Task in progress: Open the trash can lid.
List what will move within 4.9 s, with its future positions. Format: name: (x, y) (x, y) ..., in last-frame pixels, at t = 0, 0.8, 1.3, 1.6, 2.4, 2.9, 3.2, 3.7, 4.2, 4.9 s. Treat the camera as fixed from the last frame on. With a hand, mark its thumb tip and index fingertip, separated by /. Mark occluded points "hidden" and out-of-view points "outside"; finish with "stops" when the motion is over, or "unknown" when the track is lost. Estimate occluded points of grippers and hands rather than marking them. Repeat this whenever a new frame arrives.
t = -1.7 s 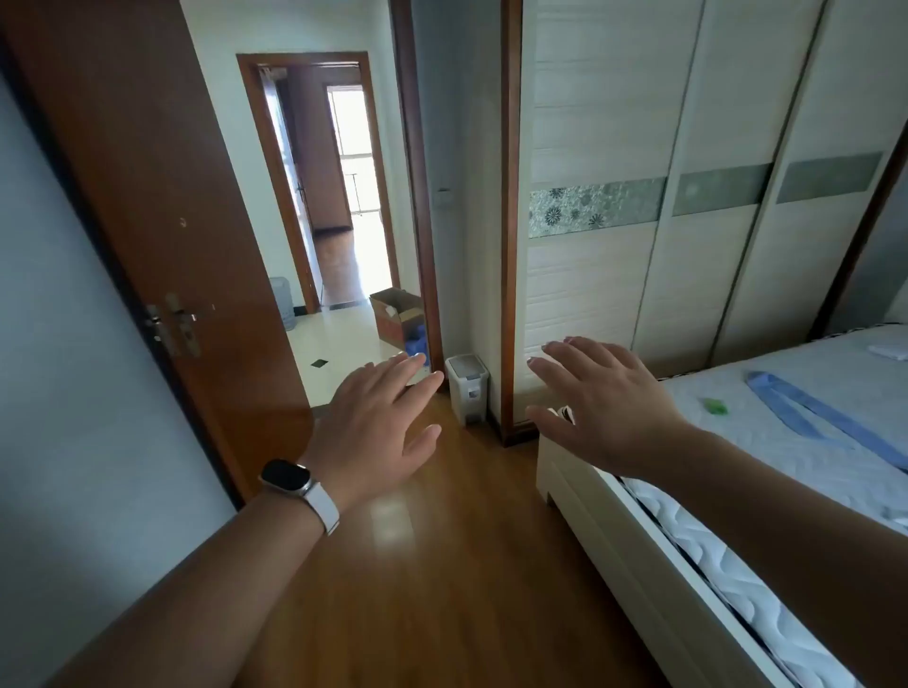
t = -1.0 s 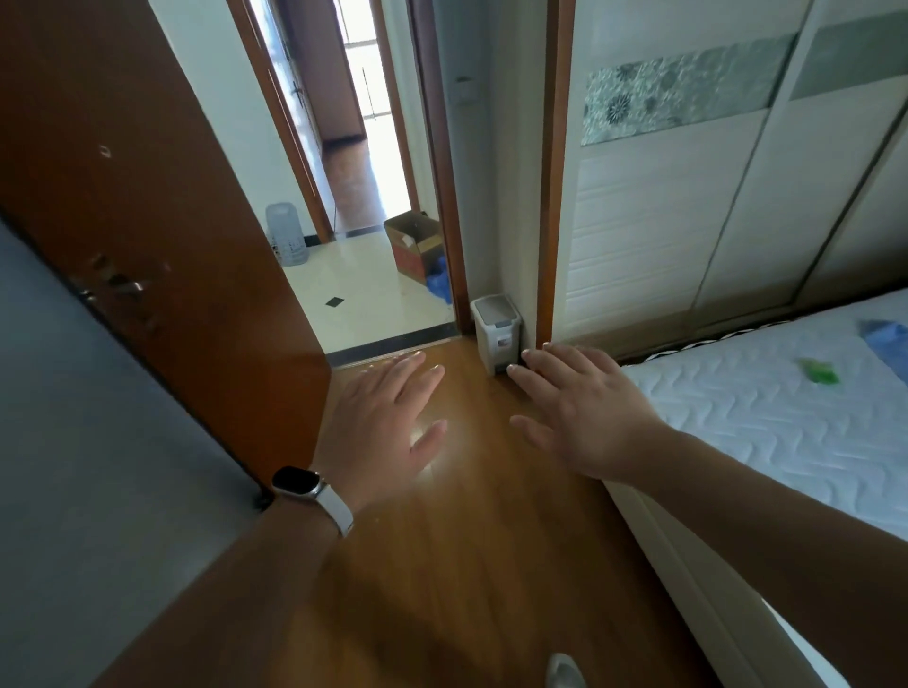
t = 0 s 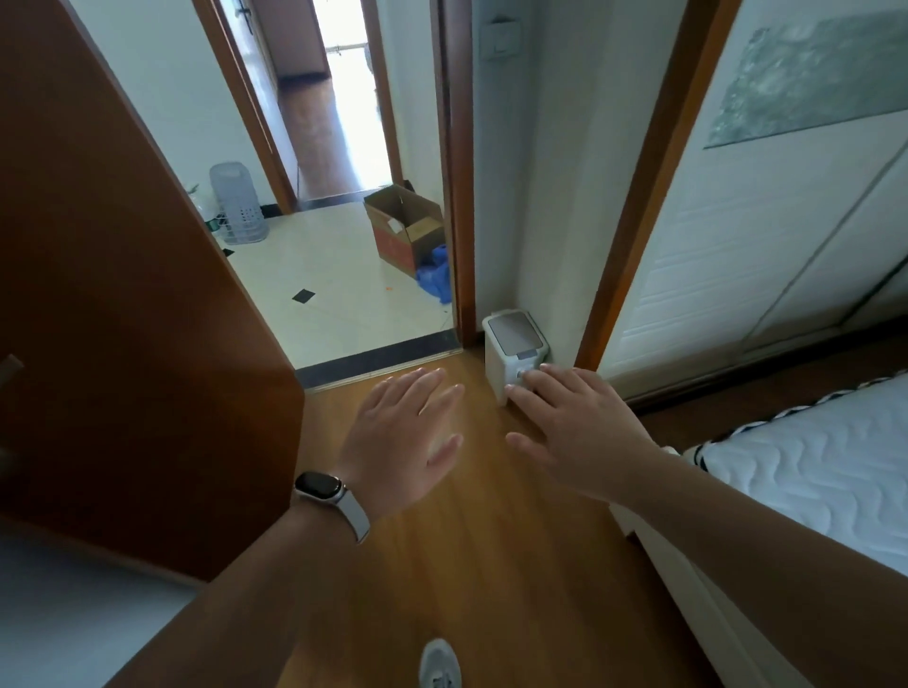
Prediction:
gray trash can lid: (515, 333) (515, 333) (515, 333) (515, 333) (515, 333) (515, 333) (515, 333) (517, 314) (510, 279) hidden
left hand: (456, 438)/(451, 393) (453, 262)/(457, 245) (501, 199)/(509, 187) (501, 188)/(515, 179) (499, 243)/(513, 242) (514, 331)/(525, 329) (510, 353)/(523, 347) (509, 330)/(522, 321) (501, 287)/(511, 278) (517, 223)/(539, 217)
right hand: (506, 435)/(511, 402) (483, 265)/(493, 260) (518, 205)/(529, 203) (519, 197)/(534, 192) (501, 246)/(515, 253) (515, 332)/(530, 333) (512, 354)/(526, 353) (515, 341)/(527, 343) (515, 293)/(527, 297) (525, 218)/(546, 226)

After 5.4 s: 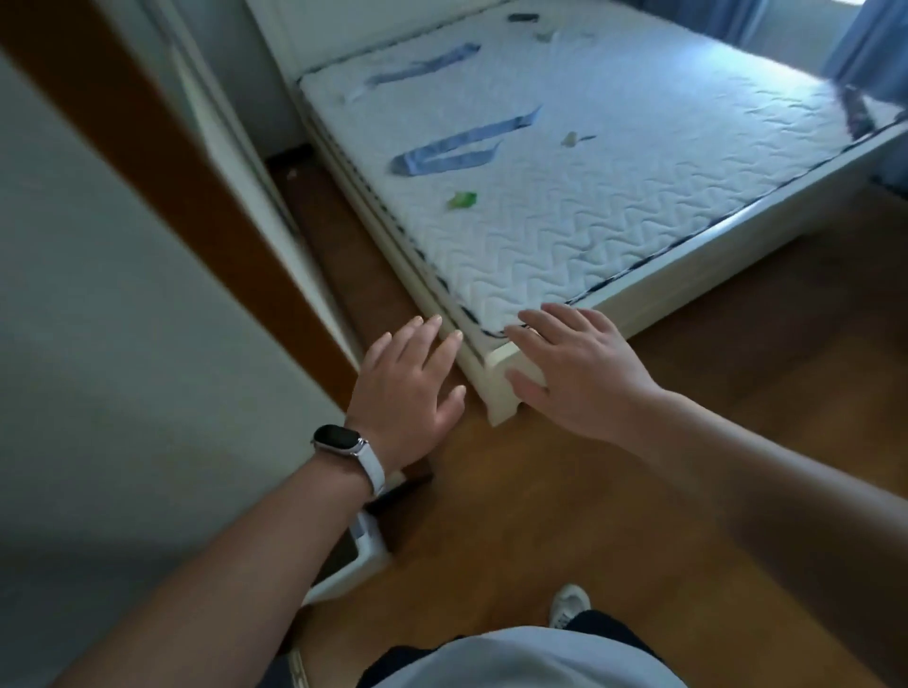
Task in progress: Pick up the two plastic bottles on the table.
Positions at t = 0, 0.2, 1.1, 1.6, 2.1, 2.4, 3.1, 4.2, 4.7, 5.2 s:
left hand: (460, 390)/(453, 339) (583, 336)/(581, 280) (716, 158)/(731, 122) (811, 115)/(833, 89) outside outside outside outside outside outside
right hand: (509, 371)/(512, 332) (646, 324)/(648, 287) (780, 148)/(805, 129) (869, 116)/(902, 100) outside outside outside outside outside outside

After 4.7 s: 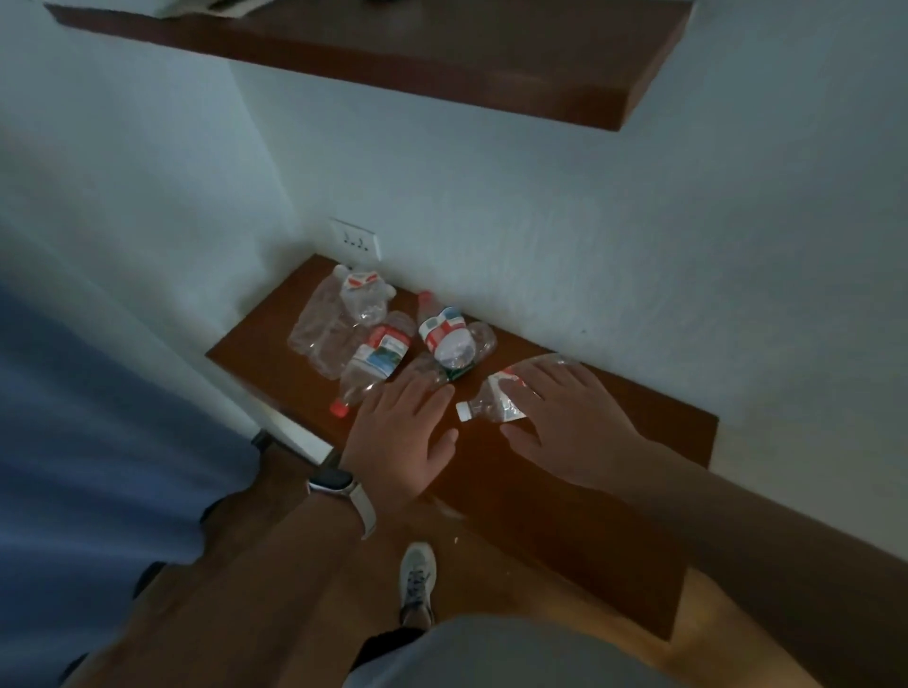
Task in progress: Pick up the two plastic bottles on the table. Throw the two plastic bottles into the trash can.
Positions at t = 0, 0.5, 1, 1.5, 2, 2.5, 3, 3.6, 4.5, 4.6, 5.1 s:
green-label plastic bottle: (451, 365) (451, 365) (451, 365) (465, 372) (497, 367) (573, 411) outside outside hidden hidden hidden
white-capped bottle with white and orange label: (511, 392) (511, 392) (511, 392) (530, 397) (580, 432) (646, 515) outside outside hidden hidden hidden
left hand: (455, 430)/(446, 387) (425, 390)/(428, 364) (443, 384)/(435, 357) (461, 379)/(456, 372) (493, 377)/(497, 363) (575, 421)/(583, 407) outside outside unknown
right hand: (507, 426)/(509, 390) (500, 408)/(511, 375) (516, 417)/(511, 362) (535, 401)/(537, 382) (580, 443)/(587, 441) (652, 513)/(657, 522) outside outside unknown

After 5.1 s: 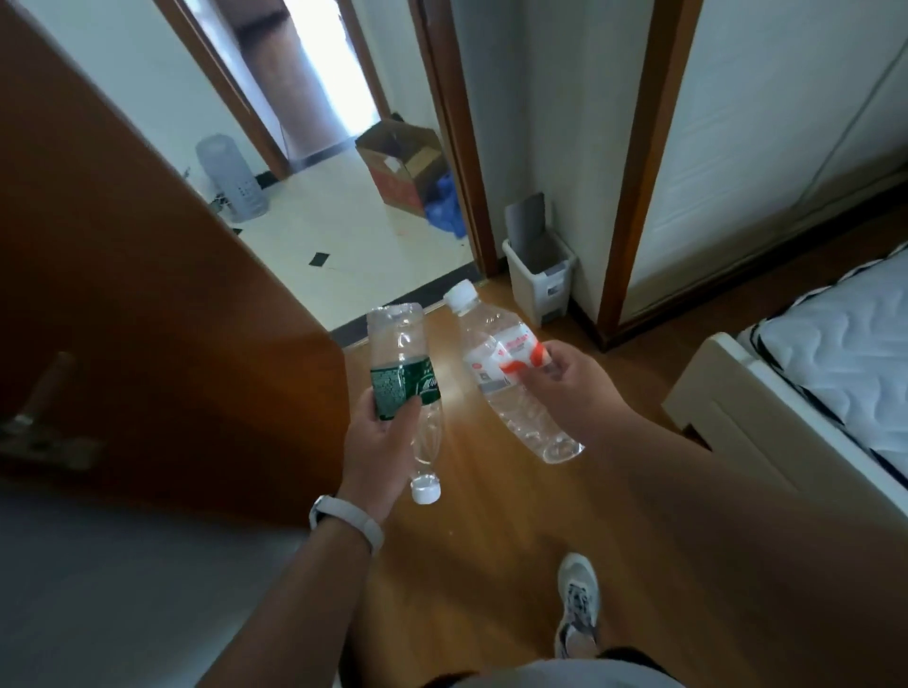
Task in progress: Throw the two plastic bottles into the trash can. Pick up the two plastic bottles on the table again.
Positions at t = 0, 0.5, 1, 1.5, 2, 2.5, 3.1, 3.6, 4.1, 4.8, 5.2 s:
green-label plastic bottle: (406, 393) (484, 270) (456, 179) (472, 159) (496, 157) (523, 205) (526, 245) (512, 184) hidden hidden hidden
white-capped bottle with white and orange label: (514, 372) (584, 269) (542, 190) (532, 166) (542, 161) (542, 202) (542, 250) (524, 197) hidden hidden hidden
left hand: (418, 396)/(414, 392) (493, 273)/(490, 265) (461, 179)/(461, 176) (477, 157)/(476, 154) (501, 155)/(499, 154) (528, 207)/(524, 203) (530, 245)/(529, 239) (507, 193)/(513, 185) (505, 132)/(513, 124) (645, 140)/(676, 131) (791, 231)/(851, 224)
right hand: (508, 360)/(516, 363) (582, 254)/(587, 263) (542, 178)/(552, 182) (532, 161)/(540, 162) (542, 163)/(547, 158) (543, 207)/(546, 203) (537, 251)/(543, 248) (525, 196)/(533, 197) (524, 129)/(540, 135) (676, 149)/(705, 167) (818, 259)/(875, 281)

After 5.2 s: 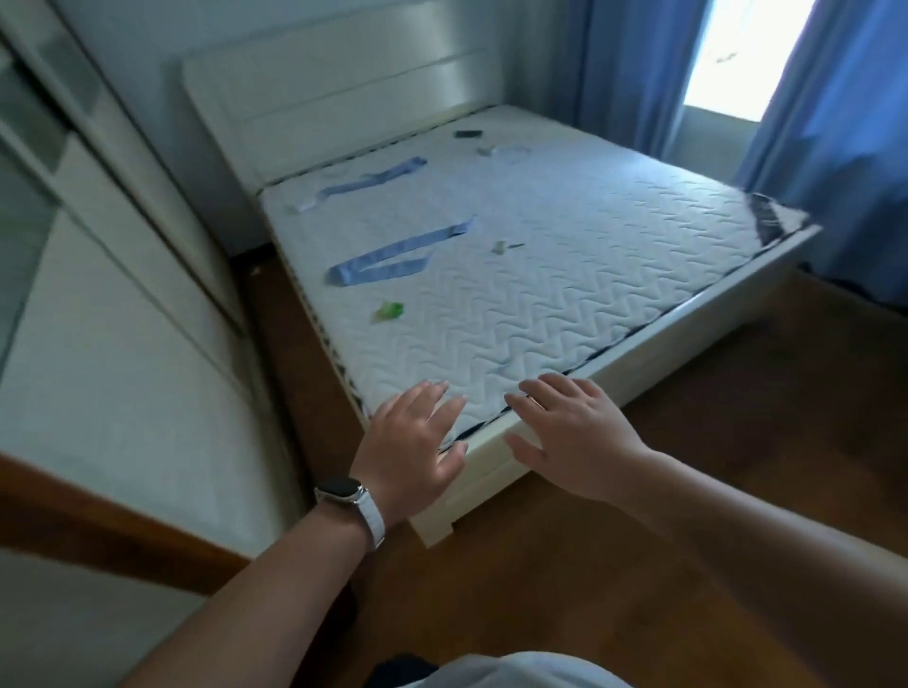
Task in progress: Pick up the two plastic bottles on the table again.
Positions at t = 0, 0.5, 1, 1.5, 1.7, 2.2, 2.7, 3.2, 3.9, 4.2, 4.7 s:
left hand: (461, 446)/(456, 404) (578, 357)/(583, 328) (641, 268)/(653, 253) (836, 267)/(857, 251) outside outside outside outside outside outside outside
right hand: (509, 436)/(516, 403) (611, 359)/(623, 337) (672, 265)/(693, 259) (874, 282)/(903, 288) outside outside outside outside outside outside outside

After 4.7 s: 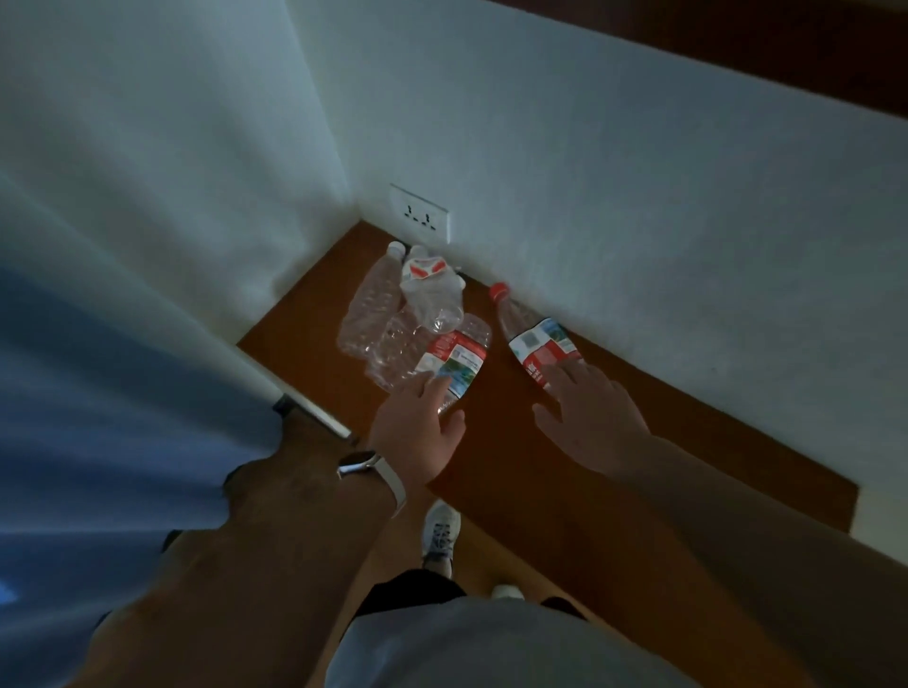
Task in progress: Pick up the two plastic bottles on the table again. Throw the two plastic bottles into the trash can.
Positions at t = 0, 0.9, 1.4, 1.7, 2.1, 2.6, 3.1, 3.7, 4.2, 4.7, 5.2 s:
red-capped bottle with red label: (454, 363) (483, 357) (595, 381) (778, 549) outside outside hidden hidden hidden hidden hidden
red-capped bottle with red label: (541, 345) (552, 355) (677, 458) outside outside hidden hidden hidden hidden hidden hidden
left hand: (460, 413)/(446, 378) (477, 366)/(471, 361) (592, 398)/(581, 391) (778, 576)/(766, 557) outside outside unknown
right hand: (529, 402)/(543, 362) (547, 367)/(563, 357) (664, 471)/(677, 479) outside outside unknown

